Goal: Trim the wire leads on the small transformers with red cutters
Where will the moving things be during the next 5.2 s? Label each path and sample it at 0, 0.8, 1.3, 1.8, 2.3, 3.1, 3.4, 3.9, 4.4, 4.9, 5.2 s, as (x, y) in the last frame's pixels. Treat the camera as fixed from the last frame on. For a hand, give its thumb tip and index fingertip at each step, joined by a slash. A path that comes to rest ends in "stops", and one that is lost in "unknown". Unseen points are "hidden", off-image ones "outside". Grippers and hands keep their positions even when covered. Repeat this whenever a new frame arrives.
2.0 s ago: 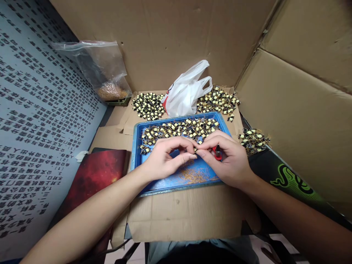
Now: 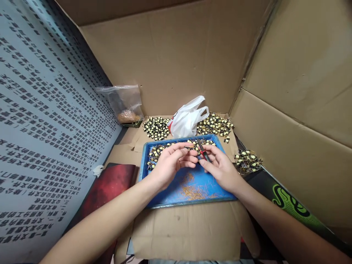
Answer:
red-handled cutters: (203, 153) (202, 160) (203, 161) (203, 160) (204, 160) (201, 159) (201, 159) (203, 162) (207, 156) (205, 159) (204, 159)
small yellow-and-black transformer: (188, 150) (183, 151) (185, 151) (184, 150) (184, 150) (184, 153) (185, 154) (186, 157) (181, 148) (183, 150) (183, 150)
left hand: (191, 150)/(194, 146) (184, 152)/(186, 148) (186, 152)/(188, 148) (185, 152)/(187, 148) (185, 151)/(187, 148) (185, 154)/(183, 152) (187, 156)/(183, 154) (186, 162)/(185, 158) (182, 151)/(180, 148) (185, 152)/(183, 150) (186, 153)/(183, 150)
right hand: (199, 160)/(199, 150) (199, 164)/(195, 154) (200, 164)/(196, 154) (200, 164)/(199, 160) (200, 162)/(199, 159) (198, 162)/(199, 171) (199, 163)/(198, 169) (199, 166)/(195, 164) (204, 159)/(203, 158) (201, 161)/(199, 156) (201, 162)/(200, 156)

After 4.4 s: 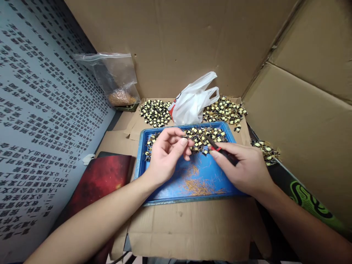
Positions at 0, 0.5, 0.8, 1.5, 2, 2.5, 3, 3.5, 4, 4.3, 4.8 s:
red-handled cutters: (217, 148) (214, 151) (214, 151) (216, 153) (217, 151) (216, 152) (227, 137) (215, 152) (215, 154) stops
small yellow-and-black transformer: (185, 138) (188, 140) (188, 140) (190, 143) (187, 141) (189, 144) (191, 152) (187, 144) (189, 146) (190, 147) (191, 149)
left hand: (188, 142)/(184, 138) (191, 143)/(187, 140) (192, 144)/(188, 140) (191, 146)/(190, 142) (190, 143)/(186, 139) (192, 148)/(188, 143) (194, 156)/(189, 151) (190, 148)/(184, 142) (192, 150)/(187, 144) (192, 150)/(186, 146) (193, 153)/(188, 148)
right hand: (213, 152)/(211, 150) (209, 154)/(207, 147) (209, 155)/(208, 147) (210, 155)/(209, 150) (212, 154)/(211, 147) (211, 155)/(209, 151) (220, 142)/(218, 155) (211, 155)/(206, 147) (210, 157)/(207, 150) (210, 157)/(206, 150) (209, 158)/(205, 154)

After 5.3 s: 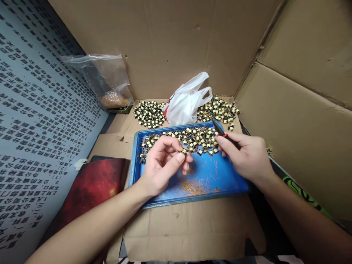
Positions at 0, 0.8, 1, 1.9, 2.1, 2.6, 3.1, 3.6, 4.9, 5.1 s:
red-handled cutters: (223, 136) (205, 157) (204, 156) (210, 149) (208, 149) (206, 152) (206, 153) (203, 154) (205, 149) (205, 148)
small yellow-and-black transformer: (184, 152) (185, 150) (186, 150) (181, 143) (183, 145) (184, 146) (185, 147) (148, 94) hidden hidden
left hand: (186, 155)/(179, 151) (187, 154)/(182, 150) (187, 155)/(182, 152) (183, 150)/(182, 136) (184, 153)/(186, 135) (185, 155)/(188, 138) (186, 154)/(189, 132) (153, 99)/(150, 86) (165, 119)/(166, 107) (169, 114)/(171, 105)
right hand: (216, 141)/(215, 151) (201, 161)/(197, 158) (203, 156)/(199, 157) (204, 152)/(203, 148) (202, 153)/(201, 148) (201, 155)/(199, 149) (200, 155)/(198, 150) (198, 158)/(195, 152) (199, 153)/(198, 149) (199, 151)/(199, 148)

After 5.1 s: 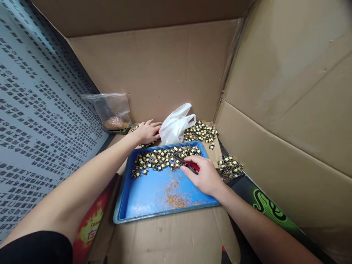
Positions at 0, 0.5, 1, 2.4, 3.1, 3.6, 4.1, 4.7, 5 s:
red-handled cutters: (187, 164) (186, 165) (187, 165) (189, 167) (188, 166) (189, 167) (188, 168) (195, 165) (193, 167)
left hand: (161, 135)/(164, 128) (160, 139)/(163, 130) (162, 135)/(165, 129) (168, 144)/(171, 141) (175, 173)/(171, 168) (172, 173)/(170, 169) (174, 173)/(169, 171) (176, 174)/(175, 169) (175, 175)/(178, 168)
right hand: (182, 167)/(182, 165) (182, 168)/(182, 164) (181, 169)/(181, 165) (183, 169)/(186, 170) (184, 169)/(184, 170) (183, 170)/(184, 170) (183, 171)/(183, 171) (184, 166)/(186, 171) (181, 171)/(180, 169)

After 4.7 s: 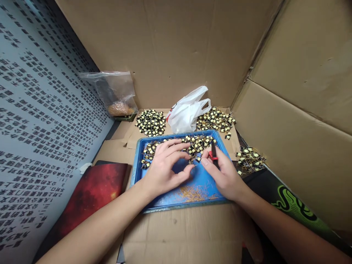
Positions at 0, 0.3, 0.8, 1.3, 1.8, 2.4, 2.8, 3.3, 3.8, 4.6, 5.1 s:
red-handled cutters: (214, 157) (212, 159) (212, 158) (209, 159) (210, 160) (211, 161) (210, 161) (207, 162) (208, 162) (210, 158) (209, 159)
small yellow-and-black transformer: (191, 161) (194, 162) (193, 162) (194, 168) (194, 168) (195, 167) (195, 167) (196, 170) stops
left hand: (191, 166)/(190, 160) (191, 167)/(196, 160) (194, 170)/(196, 155) (197, 170)/(193, 177) (196, 169)/(193, 178) (198, 169)/(196, 177) (197, 168)/(195, 178) (198, 171)/(193, 182) (199, 174)/(193, 184) (204, 180)/(201, 184) (204, 180)/(200, 185)
right hand: (202, 158)/(203, 162) (198, 163)/(196, 160) (197, 163)/(200, 166) (197, 166)/(200, 169) (196, 168)/(204, 174) (197, 169)/(203, 172) (196, 168)/(202, 172) (195, 170)/(201, 175) (194, 170)/(202, 174) (199, 163)/(199, 167) (198, 162)/(199, 168)

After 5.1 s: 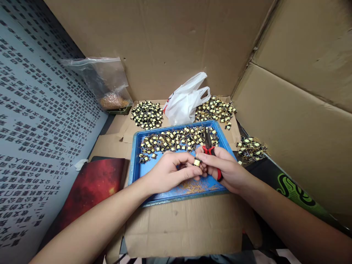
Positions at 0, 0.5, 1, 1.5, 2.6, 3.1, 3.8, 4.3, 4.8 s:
red-handled cutters: (209, 150) (211, 150) (213, 150) (214, 158) (213, 156) (217, 149) (214, 151) (212, 152) (221, 146)
small yellow-and-black transformer: (197, 163) (197, 163) (188, 152) (192, 158) (196, 160) (191, 157) (195, 160) (195, 161) (190, 154)
left hand: (204, 172)/(199, 178) (203, 171)/(201, 174) (195, 156)/(189, 165) (196, 163)/(186, 172) (198, 166)/(191, 172) (195, 159)/(188, 171) (197, 163)/(195, 173) (197, 163)/(195, 172) (193, 156)/(192, 169)
right hand: (197, 154)/(198, 160) (199, 154)/(201, 160) (202, 153)/(202, 144) (200, 156)/(198, 158) (203, 157)/(213, 165) (202, 154)/(198, 148) (198, 158)/(200, 162) (197, 160)/(204, 165) (204, 151)/(201, 147)

